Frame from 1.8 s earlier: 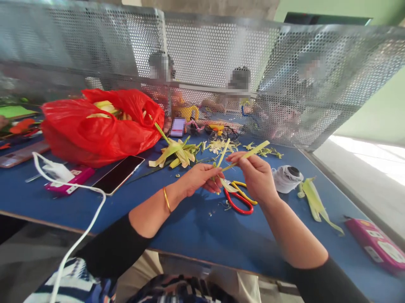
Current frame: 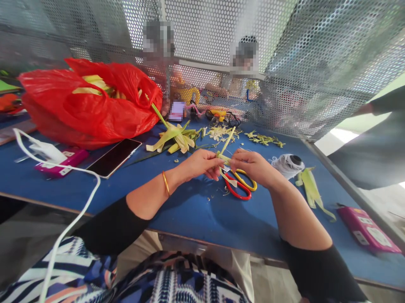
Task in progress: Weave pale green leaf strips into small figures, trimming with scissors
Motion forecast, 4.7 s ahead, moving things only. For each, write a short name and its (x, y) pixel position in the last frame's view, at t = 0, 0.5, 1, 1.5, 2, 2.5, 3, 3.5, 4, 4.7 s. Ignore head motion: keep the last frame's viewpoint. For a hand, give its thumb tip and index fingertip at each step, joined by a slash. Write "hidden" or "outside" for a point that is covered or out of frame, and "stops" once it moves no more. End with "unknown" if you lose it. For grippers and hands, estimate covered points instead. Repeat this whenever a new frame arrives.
pale green woven leaf strip: (223, 158) (222, 158) (228, 169) (230, 180) (229, 175) (221, 160) (211, 155) (209, 151) (205, 150) (211, 150)
left hand: (226, 162)/(223, 168) (226, 168)/(222, 175) (232, 176)/(223, 184) (233, 194)/(223, 199) (243, 186)/(233, 195) (230, 163)/(230, 173) (216, 146)/(221, 152) (211, 140)/(220, 148) (205, 141)/(211, 146) (215, 139)/(220, 151)
right hand: (226, 160)/(234, 173) (221, 160)/(221, 157) (227, 157)/(230, 163) (236, 143)/(238, 152) (237, 143)/(237, 148) (228, 146)/(233, 158) (225, 153)/(228, 162) (218, 165)/(219, 175) (215, 170)/(216, 181) (221, 155)/(221, 155)

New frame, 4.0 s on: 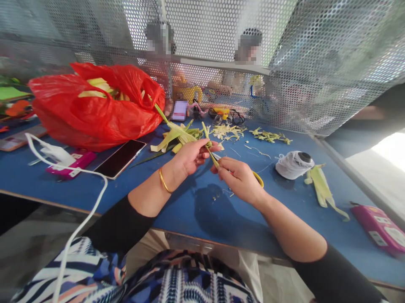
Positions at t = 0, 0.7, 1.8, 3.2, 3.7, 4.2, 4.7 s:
pale green woven leaf strip: (209, 149) (216, 149) (229, 169) (232, 163) (232, 166) (235, 169) (237, 169)
left hand: (209, 140)/(215, 145) (220, 137)/(224, 150) (238, 179)/(236, 187) (232, 174)/(231, 169) (234, 178)/(231, 175) (235, 174)/(237, 162) (237, 172)/(235, 166)
right hand: (220, 169)/(221, 180) (225, 154)/(225, 154) (224, 159)/(230, 169) (235, 148)/(238, 157) (235, 148)/(237, 158) (240, 142)/(242, 152) (239, 142)/(240, 152)

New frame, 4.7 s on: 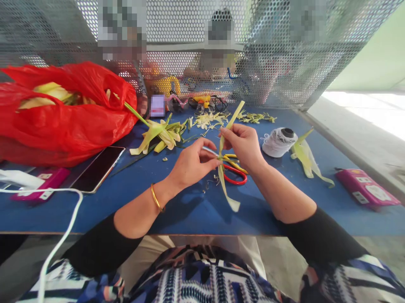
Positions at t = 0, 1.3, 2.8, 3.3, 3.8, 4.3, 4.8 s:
pale green woven leaf strip: (221, 157) (210, 149) (208, 154) (210, 154) (200, 142) (201, 141) (209, 151)
left hand: (221, 161)/(219, 154) (211, 145)/(216, 152) (217, 164)/(211, 175) (217, 147)/(217, 158) (207, 139)/(207, 141) (207, 138)/(208, 140) (214, 148)/(215, 153)
right hand: (219, 129)/(222, 139) (216, 131)/(218, 141) (205, 150)/(207, 155) (219, 131)/(214, 137) (209, 144)/(213, 154) (207, 146)/(212, 158) (213, 133)/(214, 144)

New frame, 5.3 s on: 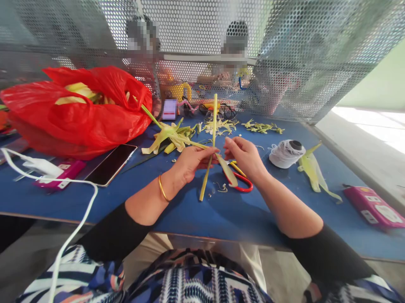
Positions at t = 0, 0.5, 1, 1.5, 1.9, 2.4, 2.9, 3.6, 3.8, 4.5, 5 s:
pale green woven leaf strip: (213, 151) (211, 148) (219, 145) (225, 142) (225, 143) (218, 153) (216, 153) (212, 156) (214, 156) (218, 161) (218, 162)
left hand: (218, 149)/(220, 153) (214, 149)/(216, 149) (216, 157)/(224, 143) (216, 145)/(216, 144) (217, 145)/(221, 139) (222, 152)/(223, 150) (221, 154)/(221, 157) (215, 155)/(217, 160) (216, 157)/(219, 161) (220, 162)/(222, 167) (219, 156)/(223, 166)
right hand: (220, 140)/(224, 153) (214, 155)/(221, 165) (215, 151)/(220, 159) (221, 148)/(234, 157) (221, 148)/(235, 157) (216, 159)/(226, 165) (221, 150)/(228, 159) (242, 136)/(246, 142) (243, 131)/(248, 139) (245, 127)/(250, 137) (246, 128)/(251, 136)

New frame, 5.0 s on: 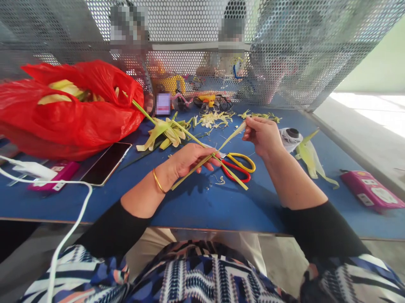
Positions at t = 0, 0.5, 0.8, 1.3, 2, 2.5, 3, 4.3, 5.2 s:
pale green woven leaf strip: (215, 155) (217, 157) (214, 151) (219, 159) (199, 140) (202, 140) (206, 145) (214, 148) (202, 142)
left hand: (215, 149)/(220, 158) (217, 156)/(222, 162) (214, 149)/(220, 154) (221, 157)/(223, 166) (200, 136)/(206, 140) (204, 138)/(211, 133) (211, 141)/(213, 139) (217, 152)/(218, 149) (208, 140)/(205, 142)
right hand: (242, 118)/(247, 126) (241, 116)/(243, 126) (227, 123)/(230, 142) (230, 126)/(235, 143) (212, 147)/(212, 153) (215, 145)/(214, 150) (207, 152)/(204, 155) (217, 139)/(219, 148) (208, 149)/(215, 158)

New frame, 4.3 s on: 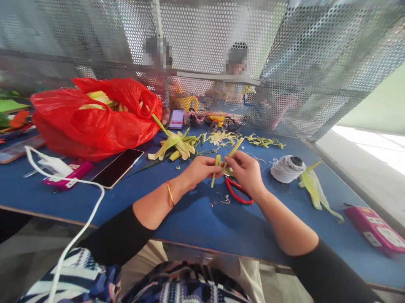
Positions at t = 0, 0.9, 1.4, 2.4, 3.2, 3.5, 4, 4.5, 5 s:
pale green woven leaf strip: (222, 166) (211, 159) (219, 162) (217, 160) (220, 167) (220, 172) (230, 186) (227, 180) (222, 169)
left hand: (224, 170)/(226, 168) (217, 158)/(214, 159) (224, 161)/(218, 161) (218, 165)/(212, 160) (222, 172)/(220, 168) (220, 175)/(222, 178) (233, 192)/(231, 196) (233, 184)/(229, 190) (229, 171)/(228, 175)
right hand: (225, 157)/(227, 166) (216, 166)/(222, 175) (225, 154)/(225, 161) (221, 158)/(222, 165) (223, 159)/(222, 160) (223, 165)/(225, 171) (236, 149)/(237, 155) (231, 150)/(232, 153) (230, 151)/(233, 157)

